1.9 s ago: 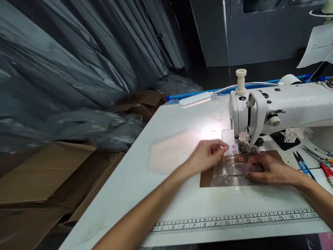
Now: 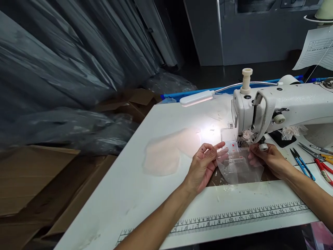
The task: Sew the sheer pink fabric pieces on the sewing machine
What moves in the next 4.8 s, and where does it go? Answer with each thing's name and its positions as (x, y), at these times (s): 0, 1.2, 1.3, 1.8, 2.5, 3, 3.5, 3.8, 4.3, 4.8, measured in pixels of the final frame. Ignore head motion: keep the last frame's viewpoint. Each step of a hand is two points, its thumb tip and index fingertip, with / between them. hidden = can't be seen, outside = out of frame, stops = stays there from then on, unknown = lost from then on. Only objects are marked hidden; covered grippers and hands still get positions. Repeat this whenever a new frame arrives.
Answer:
sheer pale pink fabric piece: (239, 165) (239, 161) (239, 160) (234, 166) (234, 163) (231, 164) stops
left hand: (220, 148)/(212, 152) (231, 138)/(230, 143) (233, 135)/(233, 143) (221, 153)/(227, 153) (224, 158)/(219, 148) (224, 153)/(215, 142) (228, 161)/(220, 148) (230, 163)/(219, 147) (229, 160)/(219, 147) (225, 158)/(219, 147)
right hand: (250, 146)/(251, 153) (257, 154)/(261, 155) (258, 158)/(261, 155) (226, 166)/(227, 164) (248, 157)/(238, 152) (248, 162)/(238, 156) (248, 162)/(238, 157) (247, 162)/(238, 155) (250, 163)/(239, 160) (251, 169)/(239, 166)

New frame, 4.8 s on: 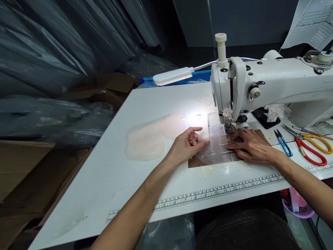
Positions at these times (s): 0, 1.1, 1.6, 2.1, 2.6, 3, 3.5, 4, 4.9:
sheer pale pink fabric piece: (216, 148) (220, 148) (221, 148) (221, 147) (223, 147) (224, 147) (224, 146) (225, 140) (221, 131)
left hand: (209, 140)/(204, 131) (222, 141)/(225, 131) (222, 141)/(225, 130) (222, 141)/(224, 130) (223, 141)/(225, 136) (223, 148)/(226, 143) (224, 144)/(225, 137) (225, 139)/(223, 131) (222, 143)/(225, 143)
right hand: (236, 150)/(224, 148) (234, 148)/(225, 145) (234, 148)/(225, 145) (234, 148)/(224, 144) (234, 146)/(226, 144) (234, 147)/(226, 144) (233, 147)/(225, 141) (232, 144)/(225, 137) (239, 137)/(231, 134)

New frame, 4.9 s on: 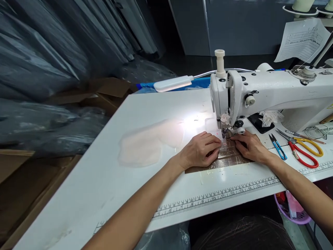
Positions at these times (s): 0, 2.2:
sheer pale pink fabric piece: (219, 136) (216, 129)
left hand: (219, 148)/(222, 148) (220, 147)/(220, 139)

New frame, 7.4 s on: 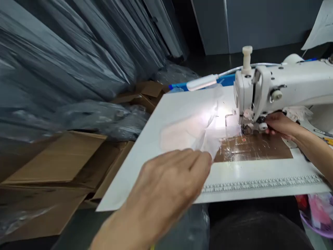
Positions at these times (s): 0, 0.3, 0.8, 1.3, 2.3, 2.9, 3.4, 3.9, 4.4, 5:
sheer pale pink fabric piece: (211, 139) (229, 170) (230, 169) (233, 166) stops
left hand: (207, 163)/(204, 174) (242, 204)/(245, 205) (233, 200)/(234, 202) (251, 206)/(252, 205) (249, 198)/(251, 197) (255, 200)/(251, 190) (254, 201)/(250, 192) (257, 199)/(252, 191) (257, 200)/(252, 192) (257, 199)/(253, 194)
right hand: (259, 128)/(259, 135) (234, 172)/(243, 180) (247, 163)/(246, 164) (243, 164)/(243, 158) (244, 167)/(244, 158) stops

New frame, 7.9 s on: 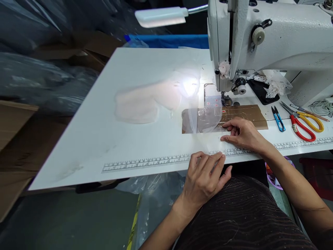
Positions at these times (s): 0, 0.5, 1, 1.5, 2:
sheer pale pink fabric piece: (207, 135) (207, 134) (207, 134) (180, 110) hidden
left hand: (229, 162)/(228, 157) (227, 162)/(226, 158) (225, 161)/(225, 157) (179, 82)/(179, 94) unknown
right hand: (221, 139)/(221, 129) (221, 139)/(221, 129) (220, 139)/(220, 129) (231, 129)/(225, 124) (229, 130)/(222, 126)

